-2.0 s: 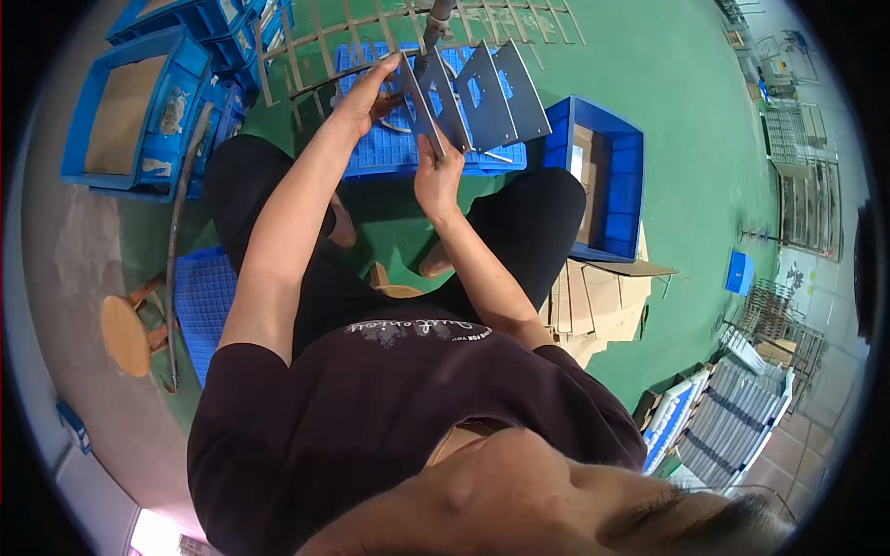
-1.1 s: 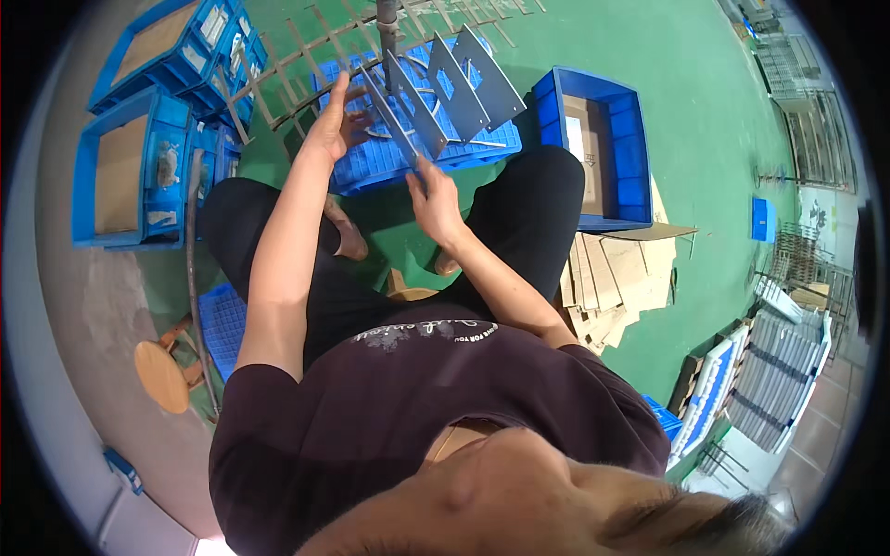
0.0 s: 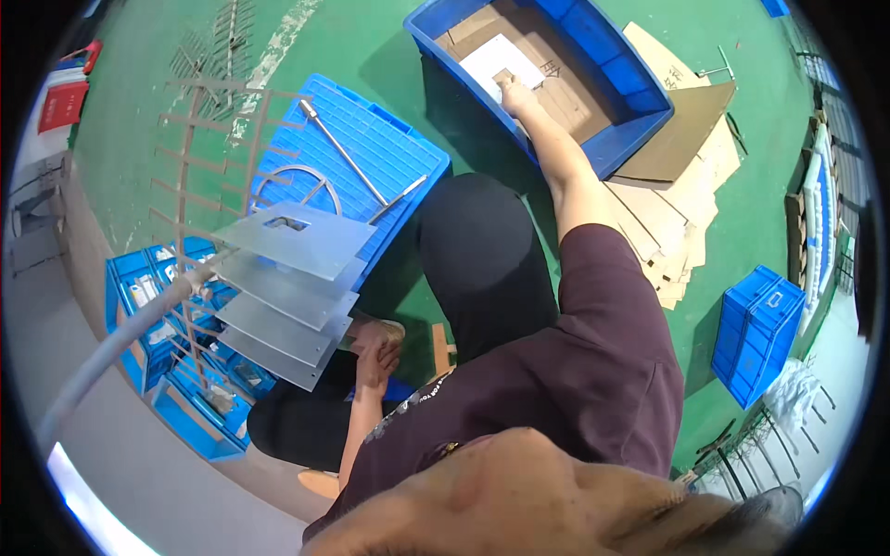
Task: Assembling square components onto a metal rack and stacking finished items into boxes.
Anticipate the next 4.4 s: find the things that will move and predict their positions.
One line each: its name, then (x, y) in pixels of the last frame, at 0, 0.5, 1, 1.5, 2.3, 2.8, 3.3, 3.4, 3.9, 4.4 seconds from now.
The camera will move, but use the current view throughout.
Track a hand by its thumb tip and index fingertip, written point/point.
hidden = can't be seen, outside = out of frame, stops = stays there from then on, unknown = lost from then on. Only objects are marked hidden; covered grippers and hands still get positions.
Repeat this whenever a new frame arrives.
square gray metal plate with cutout: (501, 68) (531, 95) (552, 229) (313, 433) (307, 312) (296, 321) (294, 323) (295, 325) (291, 328) (285, 325)
left hand: (376, 341)/(385, 339) (380, 342)/(385, 339) (419, 366)/(424, 338) (314, 459)/(312, 450) (245, 322)/(264, 299) (219, 342)/(251, 286) (221, 342)/(251, 280) (220, 346)/(251, 285) (220, 343)/(251, 282) (225, 328)/(252, 288)
right hand: (500, 105)/(504, 86) (522, 104)/(536, 107) (645, 270)/(618, 293) (357, 435)/(344, 421) (346, 328)/(336, 320) (333, 309)/(346, 312) (330, 309)/(344, 310) (330, 308)/(345, 310) (329, 309)/(343, 311) (324, 312)/(338, 314)

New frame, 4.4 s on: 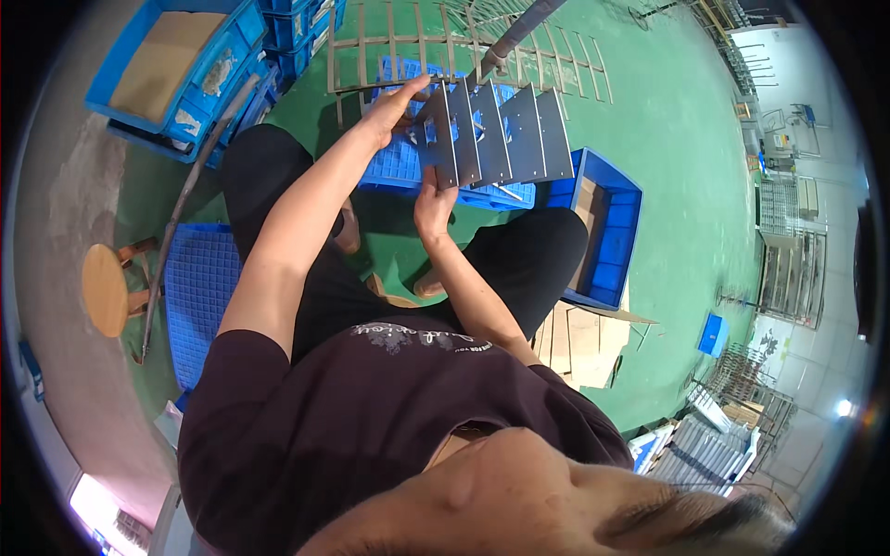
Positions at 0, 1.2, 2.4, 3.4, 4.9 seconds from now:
square gray metal plate with cutout: (437, 135) (435, 133) (402, 133) (357, 102) (357, 102)
brown cardboard sheet with printed characters: (588, 227) (588, 227) (588, 227) (543, 223) (547, 315)
left hand: (427, 76)/(432, 95) (429, 80)/(425, 83) (383, 71)/(396, 88) (350, 245)/(342, 248) (354, 229)/(350, 229)
right hand: (432, 166)/(427, 179) (430, 165)/(429, 163) (460, 226)/(458, 210) (565, 262)/(565, 272) (550, 363)/(547, 383)

